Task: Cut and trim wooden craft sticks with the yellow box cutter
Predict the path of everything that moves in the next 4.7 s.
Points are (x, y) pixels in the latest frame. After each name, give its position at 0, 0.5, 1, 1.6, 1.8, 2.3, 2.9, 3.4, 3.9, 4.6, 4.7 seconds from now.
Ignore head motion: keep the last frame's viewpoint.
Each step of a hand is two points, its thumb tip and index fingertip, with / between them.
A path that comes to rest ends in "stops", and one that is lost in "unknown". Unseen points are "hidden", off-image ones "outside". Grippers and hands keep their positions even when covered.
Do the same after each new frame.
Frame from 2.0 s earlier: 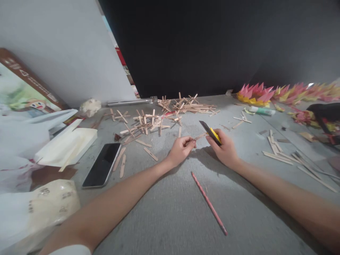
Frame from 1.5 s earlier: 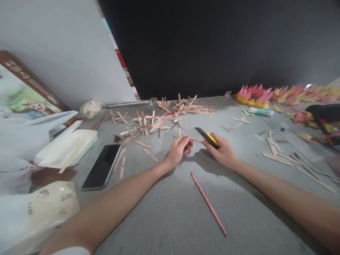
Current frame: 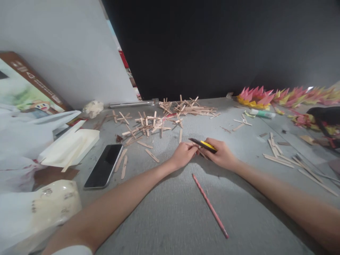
yellow box cutter: (206, 145) (211, 137) (212, 133) (213, 135) (210, 140) (202, 160) stops
wooden craft stick: (201, 152) (200, 153) (195, 154) (190, 156) (188, 156) stops
left hand: (198, 147)/(197, 156) (197, 145)/(194, 154) (196, 147)/(200, 145) (200, 158)/(202, 155) (191, 161)/(192, 157) (191, 166)/(189, 150) stops
right hand: (201, 148)/(206, 153) (205, 142)/(206, 142) (212, 137)/(207, 140) (213, 137)/(211, 143) (206, 143)/(205, 144) (202, 164)/(192, 155) (201, 163)/(196, 155) (198, 161)/(208, 164) (197, 161)/(206, 163) stops

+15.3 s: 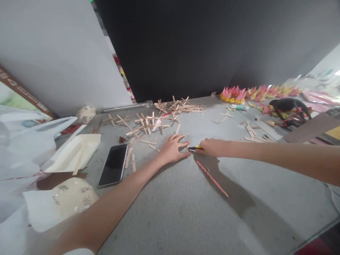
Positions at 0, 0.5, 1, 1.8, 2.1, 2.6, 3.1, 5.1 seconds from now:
right hand: (196, 151)/(203, 151) (196, 151)/(203, 154) (199, 150)/(196, 146) (202, 150)/(199, 149) (201, 151)/(202, 152) (200, 151)/(201, 152) (200, 151)/(203, 152) (195, 147)/(197, 148)

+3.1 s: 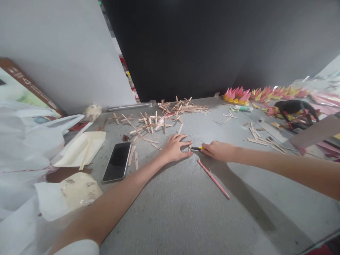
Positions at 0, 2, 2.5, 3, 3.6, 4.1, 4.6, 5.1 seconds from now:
yellow box cutter: (202, 149) (196, 145) (189, 145) (195, 145) (199, 148) (197, 146) (199, 141) (200, 141)
wooden craft stick: (190, 147) (189, 146) (188, 149) (187, 148) (187, 145) (186, 142) (191, 138) (190, 138)
left hand: (193, 154)/(192, 143) (195, 156)/(191, 141) (194, 155)/(192, 142) (193, 153)/(190, 144) (192, 153)/(188, 141) (188, 151)/(187, 137) (198, 144)/(193, 136) (195, 146)/(190, 130)
right hand: (201, 150)/(205, 152) (196, 147)/(198, 148) (185, 146)/(185, 144) (197, 147)/(200, 147) (198, 150)/(200, 149) (195, 149)/(196, 147) (197, 144)/(198, 142) (197, 143)/(198, 143)

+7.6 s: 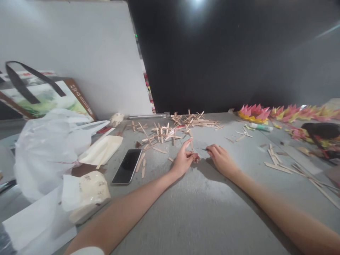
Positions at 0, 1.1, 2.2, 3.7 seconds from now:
yellow box cutter: (210, 150) (205, 154) (204, 154) (206, 158)
wooden craft stick: (191, 146) (194, 149) (194, 149) (198, 151)
left hand: (200, 154)/(192, 140) (196, 155)/(196, 145) (196, 157)/(195, 145) (201, 161)/(202, 144)
right hand: (208, 152)/(205, 151) (204, 156)/(201, 154) (203, 158)/(200, 156) (205, 159)/(198, 156)

